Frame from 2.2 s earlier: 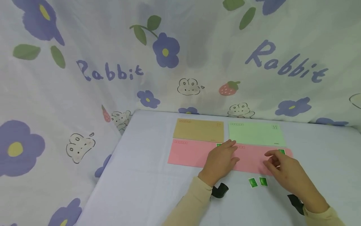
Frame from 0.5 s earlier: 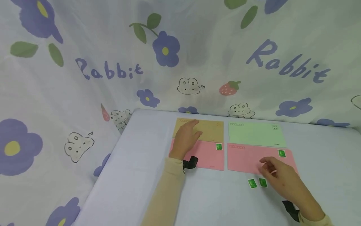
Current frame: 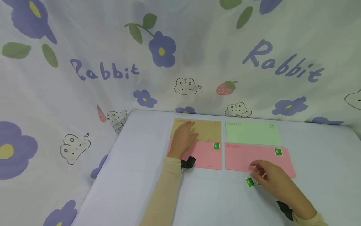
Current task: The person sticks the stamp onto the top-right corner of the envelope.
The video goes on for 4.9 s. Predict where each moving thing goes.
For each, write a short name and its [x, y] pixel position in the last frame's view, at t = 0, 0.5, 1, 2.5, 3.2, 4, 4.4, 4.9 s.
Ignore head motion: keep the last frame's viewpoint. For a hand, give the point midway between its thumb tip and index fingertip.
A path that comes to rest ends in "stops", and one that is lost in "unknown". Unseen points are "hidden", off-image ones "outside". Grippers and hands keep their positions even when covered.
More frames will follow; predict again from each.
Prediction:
right hand: [245, 171] [243, 179] [245, 182] [247, 183] [247, 183] [247, 180] [246, 177] [246, 173]

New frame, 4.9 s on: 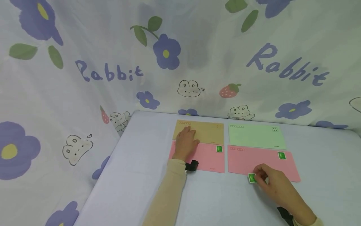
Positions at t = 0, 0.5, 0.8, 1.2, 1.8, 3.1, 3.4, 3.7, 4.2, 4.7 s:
green postage stamp: [253, 178] [253, 173] [254, 168] [254, 165] [250, 156] [240, 139] [238, 138] [236, 135] [232, 131] [227, 129]
right hand: [249, 176] [251, 171] [252, 166] [252, 162] [249, 154] [239, 137] [237, 135] [234, 132] [230, 129] [226, 127]

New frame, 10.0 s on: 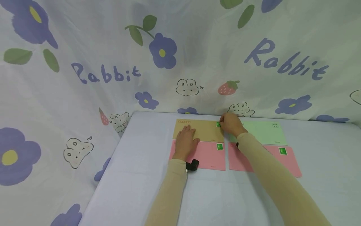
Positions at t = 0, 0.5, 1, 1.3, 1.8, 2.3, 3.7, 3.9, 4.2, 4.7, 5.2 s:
right hand: [215, 122] [216, 122] [218, 122] [218, 123] [226, 126] [235, 134] [256, 157] [259, 161] [261, 166] [263, 170] [261, 173]

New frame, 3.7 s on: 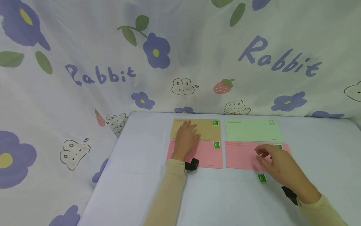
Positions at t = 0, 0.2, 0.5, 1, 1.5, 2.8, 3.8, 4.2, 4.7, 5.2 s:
left hand: [192, 130] [196, 131] [201, 132] [214, 132] [225, 133] [229, 134] [227, 137] stops
right hand: [251, 155] [254, 159] [257, 163] [258, 167] [257, 170] [257, 180] [259, 179] stops

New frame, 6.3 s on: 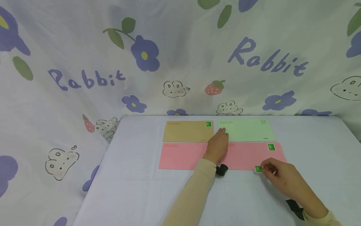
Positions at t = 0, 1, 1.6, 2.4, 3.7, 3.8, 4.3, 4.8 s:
green postage stamp: [259, 169] [261, 159] [262, 150] [264, 137] [265, 126] [266, 125] [266, 123] [264, 122]
right hand: [258, 171] [260, 160] [261, 151] [262, 137] [264, 126] [265, 125] [265, 122] [264, 121]

